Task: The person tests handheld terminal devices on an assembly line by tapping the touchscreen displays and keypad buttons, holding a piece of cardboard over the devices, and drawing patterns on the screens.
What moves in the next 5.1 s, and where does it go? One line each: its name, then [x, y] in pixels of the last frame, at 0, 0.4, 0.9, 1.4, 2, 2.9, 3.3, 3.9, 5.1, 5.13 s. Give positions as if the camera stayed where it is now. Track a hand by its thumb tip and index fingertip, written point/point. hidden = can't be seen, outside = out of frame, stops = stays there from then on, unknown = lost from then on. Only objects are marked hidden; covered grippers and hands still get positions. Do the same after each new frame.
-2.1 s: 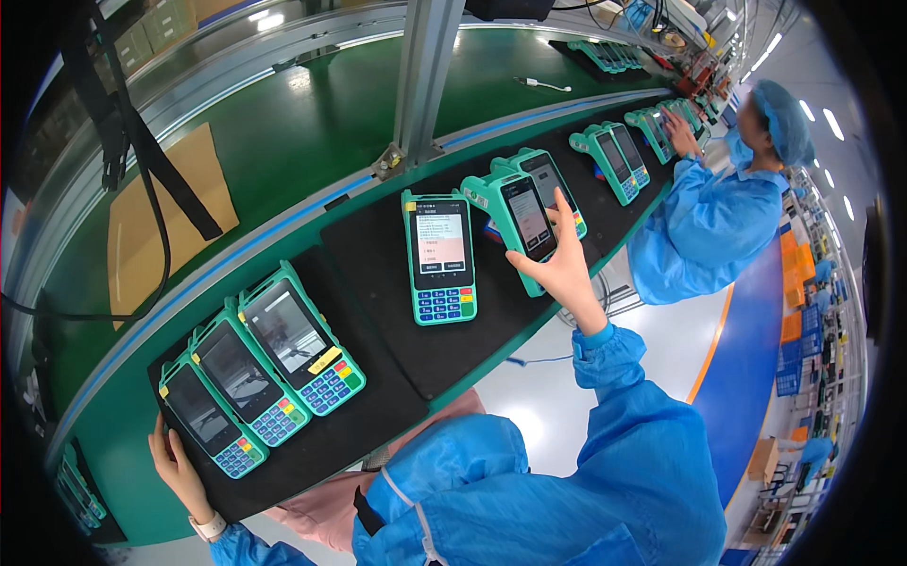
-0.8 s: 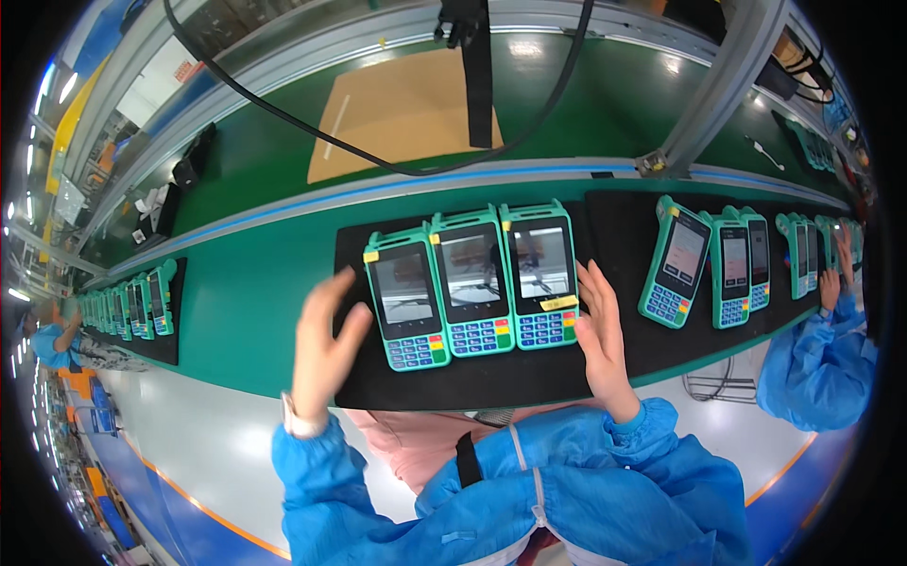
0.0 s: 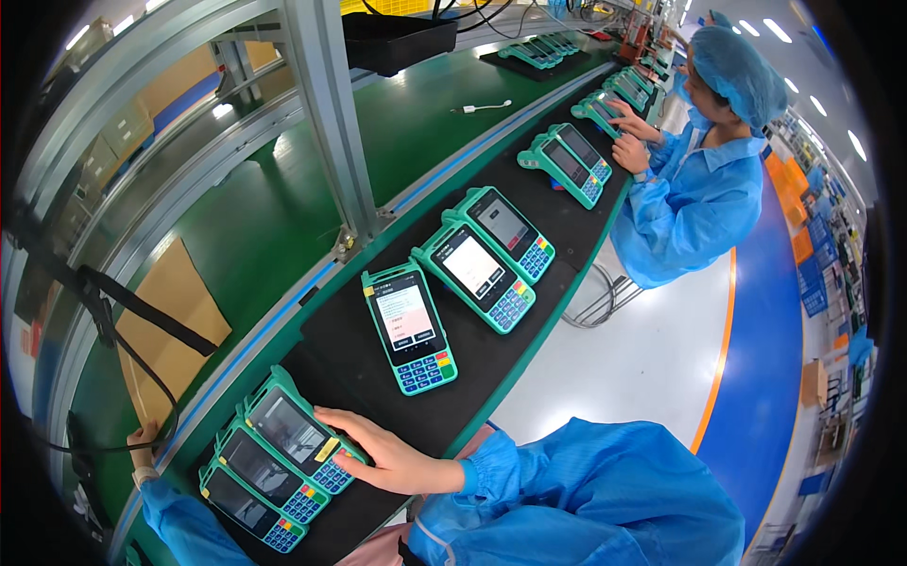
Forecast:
brown cardboard sheet: [167, 333] [172, 327] [175, 324] [169, 329] [175, 328] [185, 320] [185, 362] [247, 444] [185, 368] [183, 363]
left hand: [149, 418]/[152, 429] [160, 420]/[142, 403] [162, 418]/[151, 412] [157, 412]/[154, 424] [155, 418]/[159, 423] [169, 408]/[167, 410] [147, 469]/[150, 451] outside/[178, 551] [159, 468]/[147, 442] [160, 464]/[149, 441]
right hand: [337, 460]/[319, 412] [339, 464]/[318, 418] [342, 467]/[319, 423] [343, 468]/[321, 428] [345, 466]/[316, 419] [242, 303]/[251, 279] [259, 306]/[250, 305] [394, 380]/[366, 361] [362, 438]/[326, 411] [364, 449]/[329, 427]

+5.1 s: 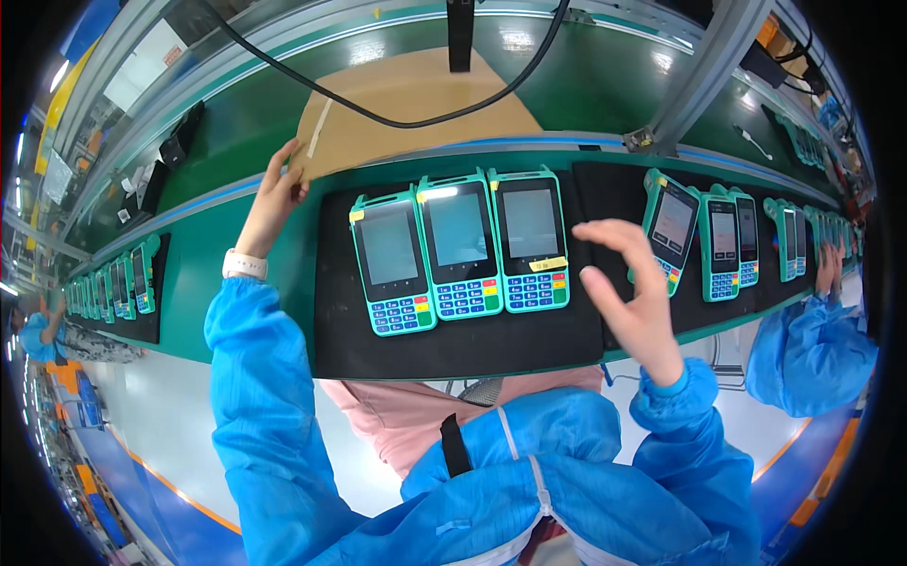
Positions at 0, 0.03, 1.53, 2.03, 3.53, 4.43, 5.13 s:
black foam mat carrying terminals: [145, 294] [145, 294] [145, 294] [145, 294] [145, 294] [175, 291] [246, 286]
left hand: [296, 171]/[301, 145] [298, 171]/[301, 148] [415, 300]/[350, 239] [422, 315]/[356, 254] [173, 322]/[149, 326] [211, 338]/[203, 342] [343, 346]/[307, 322]
right hand: [595, 273]/[595, 224] [582, 284]/[581, 240] [558, 283]/[570, 216] [525, 326]/[580, 214] [560, 336]/[586, 280] [595, 314]/[609, 275] [591, 325]/[609, 279]

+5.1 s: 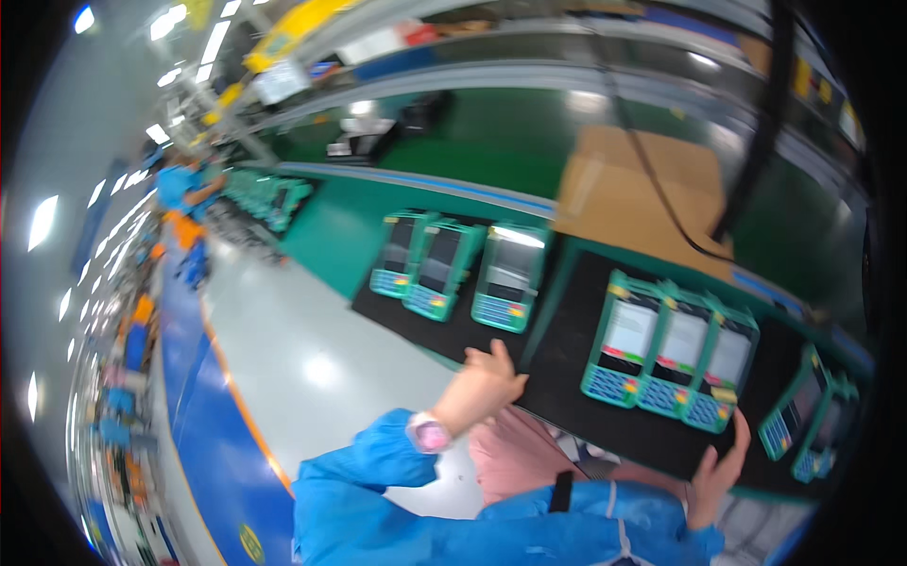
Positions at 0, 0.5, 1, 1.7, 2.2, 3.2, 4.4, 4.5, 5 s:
left hand: [517, 378]/[498, 345] [576, 403]/[574, 325] [611, 406]/[604, 342] [576, 380]/[546, 320] [494, 313]/[461, 256] [575, 324]/[558, 283] [580, 355]/[587, 322] [593, 378]/[602, 344] [600, 389]/[604, 356]
right hand: [711, 446]/[739, 414] [707, 437]/[738, 403] [700, 432]/[724, 398] [716, 430]/[746, 399] [716, 424]/[749, 394] [690, 414]/[730, 374] [706, 425]/[738, 384] [707, 424]/[737, 383] [656, 424]/[683, 379]

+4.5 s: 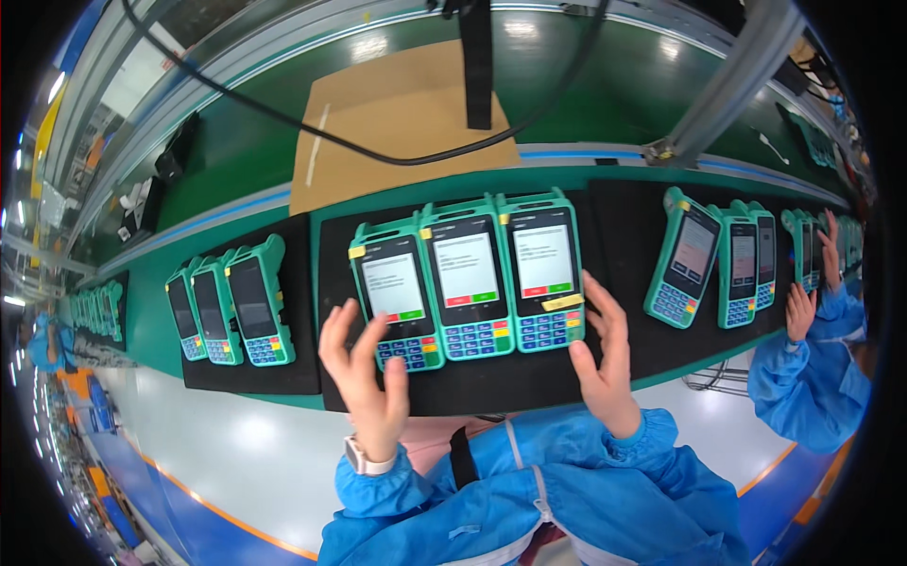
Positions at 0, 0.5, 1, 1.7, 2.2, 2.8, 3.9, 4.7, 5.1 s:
left hand: [394, 356]/[382, 317] [413, 362]/[397, 325] [400, 365]/[383, 326] [418, 360]/[412, 324] [414, 358]/[410, 324] [422, 359]/[415, 323] [405, 360]/[393, 323] [458, 281]/[453, 233] [432, 307]/[431, 259]
right hand: [572, 345]/[592, 284] [490, 381]/[501, 315] [569, 360]/[582, 303] [505, 395]/[521, 318] [490, 395]/[502, 317] [484, 391]/[496, 316] [587, 351]/[601, 295] [535, 281]/[549, 225] [557, 302]/[568, 243]

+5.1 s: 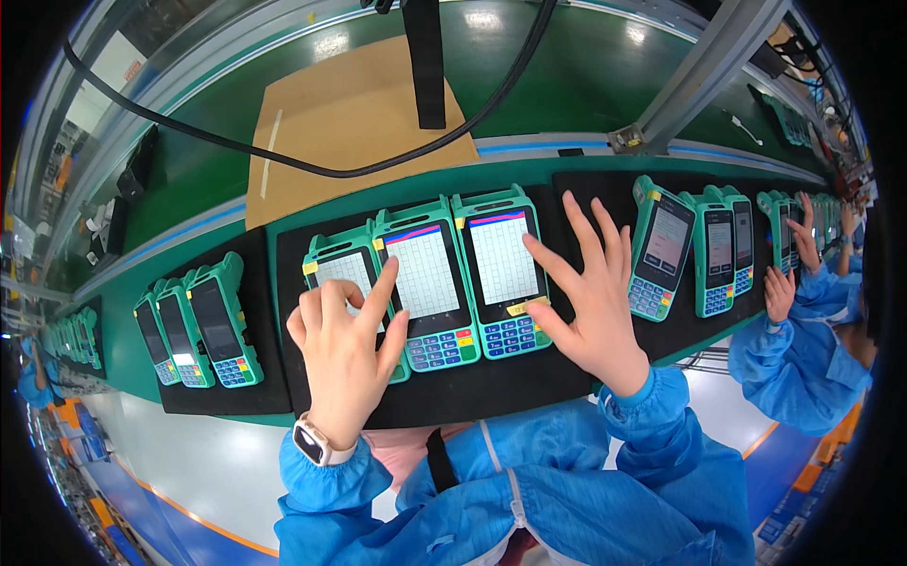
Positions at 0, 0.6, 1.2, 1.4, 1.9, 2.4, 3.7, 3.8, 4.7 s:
left hand: [395, 317]/[389, 268] [445, 358]/[454, 308] [444, 352]/[451, 303] [431, 332]/[440, 282] [431, 359]/[441, 309] [422, 369]/[434, 321] [401, 354]/[414, 307] [393, 306]/[401, 257] [399, 356]/[415, 308]
right hand: [525, 305]/[534, 241] [502, 355]/[496, 303] [511, 346]/[496, 300] [515, 318]/[500, 271] [528, 352]/[513, 309] [531, 348]/[513, 306] [548, 330]/[529, 287] [537, 283]/[523, 240] [557, 323]/[539, 281]

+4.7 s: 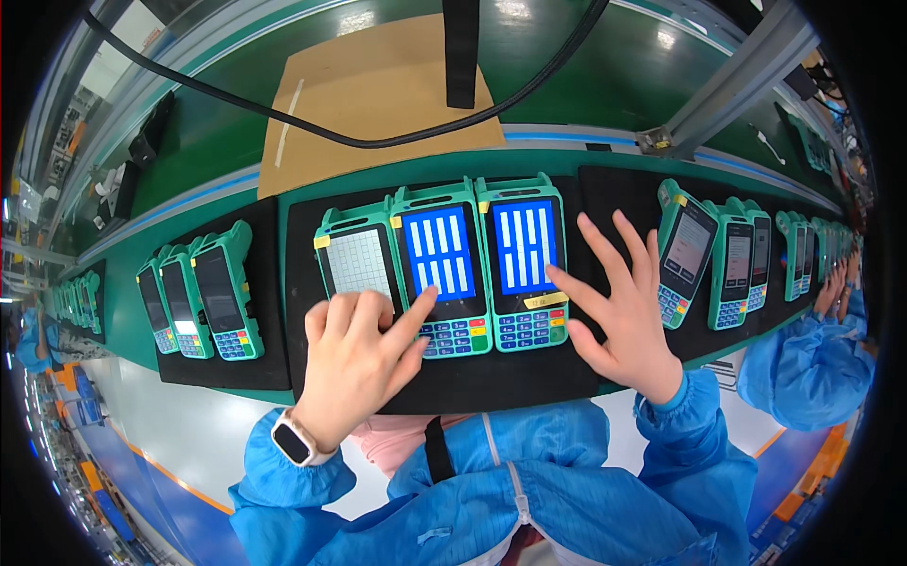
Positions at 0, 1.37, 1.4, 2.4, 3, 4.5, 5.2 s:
left hand: [407, 341]/[428, 293] [365, 288]/[364, 242] [359, 288]/[358, 243] [374, 362]/[375, 318] [370, 305]/[377, 256] [353, 336]/[361, 290] [339, 303]/[343, 257]
right hand: [572, 322]/[558, 277] [569, 367]/[594, 298] [570, 367]/[595, 298] stops

